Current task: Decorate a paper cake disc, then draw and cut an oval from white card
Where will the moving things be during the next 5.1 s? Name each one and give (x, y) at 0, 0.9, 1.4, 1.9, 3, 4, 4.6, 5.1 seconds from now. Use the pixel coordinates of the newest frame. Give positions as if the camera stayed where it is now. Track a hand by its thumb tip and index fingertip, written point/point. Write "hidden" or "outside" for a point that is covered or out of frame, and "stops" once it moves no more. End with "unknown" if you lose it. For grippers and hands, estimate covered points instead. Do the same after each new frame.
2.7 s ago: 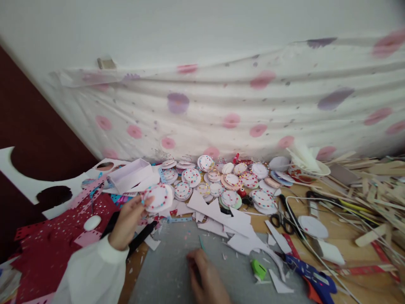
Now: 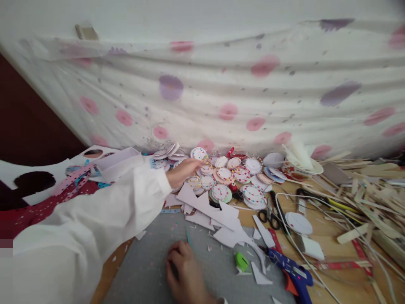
shallow white paper box: (118, 164) (118, 164) (111, 159) (103, 153) hidden (116, 166) stops
red polka-dot disc: hidden hidden hidden hidden (144, 150) (172, 264) (172, 273) (173, 276)
white card with oval holes: (138, 171) (138, 171) (135, 161) (131, 148) (101, 149) (132, 172) stops
left hand: (199, 167)/(201, 169) (99, 207)/(106, 199) unknown
right hand: (170, 266)/(164, 267) (171, 262)/(166, 270) (171, 261)/(165, 269) (172, 261)/(165, 269) (174, 260)/(167, 265) (188, 258)/(183, 262) (194, 251)/(189, 255) (183, 256)/(181, 254)

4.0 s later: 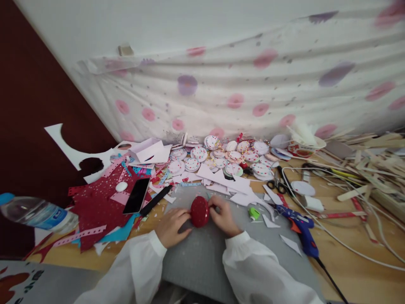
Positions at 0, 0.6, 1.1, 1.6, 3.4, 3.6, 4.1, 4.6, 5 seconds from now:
shallow white paper box: (147, 149) (147, 149) (147, 149) (147, 149) (147, 149) (147, 149) (146, 197) (145, 191) (145, 186)
red polka-dot disc: (200, 211) (200, 218) (201, 221) (197, 221) (195, 218) (197, 216) (197, 216) (190, 218) (217, 196)
white card with oval holes: (158, 155) (158, 155) (158, 155) (158, 155) (55, 155) (85, 173) (61, 187) (108, 188) (167, 203)
left hand: (189, 227)/(193, 218) (201, 228)/(201, 203) (209, 247)/(204, 205) (154, 176)/(157, 172) (60, 190)/(64, 203) (85, 206)/(93, 206) (73, 219)/(73, 208) (102, 222)/(109, 228) (140, 215)/(144, 207)
right hand: (211, 208)/(208, 211) (215, 206)/(211, 209) (207, 210)/(205, 209) (207, 209)/(203, 210) (195, 236)/(191, 206) (172, 253)/(166, 219) (154, 214)/(154, 214) (183, 229)/(181, 202) (213, 201)/(218, 185)

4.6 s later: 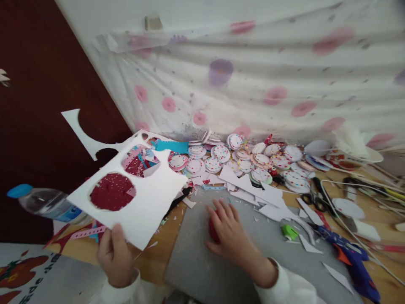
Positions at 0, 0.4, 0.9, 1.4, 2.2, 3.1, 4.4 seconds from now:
shallow white paper box: (164, 190) (164, 184) (164, 184) (164, 184) (164, 184) (164, 184) (168, 173)
red polka-dot disc: (216, 228) (253, 209) (230, 225) (173, 163) hidden hidden (193, 156)
white card with oval holes: (130, 187) (197, 212) (219, 252) (217, 248) (216, 248) (227, 257) (242, 273)
long white card offcut: (250, 186) (250, 186) (250, 186) (250, 186) (250, 186) (250, 186) (236, 181)
left hand: (124, 225)/(130, 231) (165, 221)/(170, 213) (198, 230)/(202, 209) (171, 157)/(167, 153) unknown
right hand: (207, 237)/(205, 208) (249, 215)/(255, 196) (230, 242)/(235, 210) (247, 258)/(242, 231) (248, 262)/(246, 234) (342, 267)/(356, 259) (249, 181)/(248, 182)

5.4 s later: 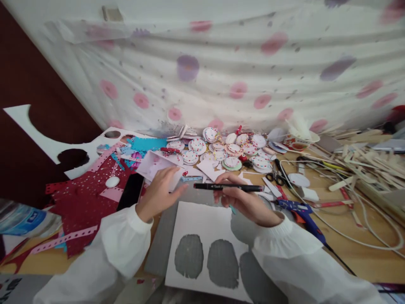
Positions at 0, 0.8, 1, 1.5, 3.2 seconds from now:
shallow white paper box: (159, 170) (131, 154) (131, 156) (131, 161) (131, 161)
white card with oval holes: (208, 249) (208, 249) (208, 249) (216, 234) (224, 240)
black marker pen: (228, 187) (229, 230) (229, 218) (243, 194) hidden
left hand: (182, 183)/(180, 167) (149, 167)/(148, 160) (148, 166)/(144, 155) (195, 265)/(205, 233) (213, 289)/(204, 279)
right hand: (222, 189)/(218, 184) (224, 228)/(219, 225) (223, 216)/(220, 213) (238, 189)/(234, 187) unknown

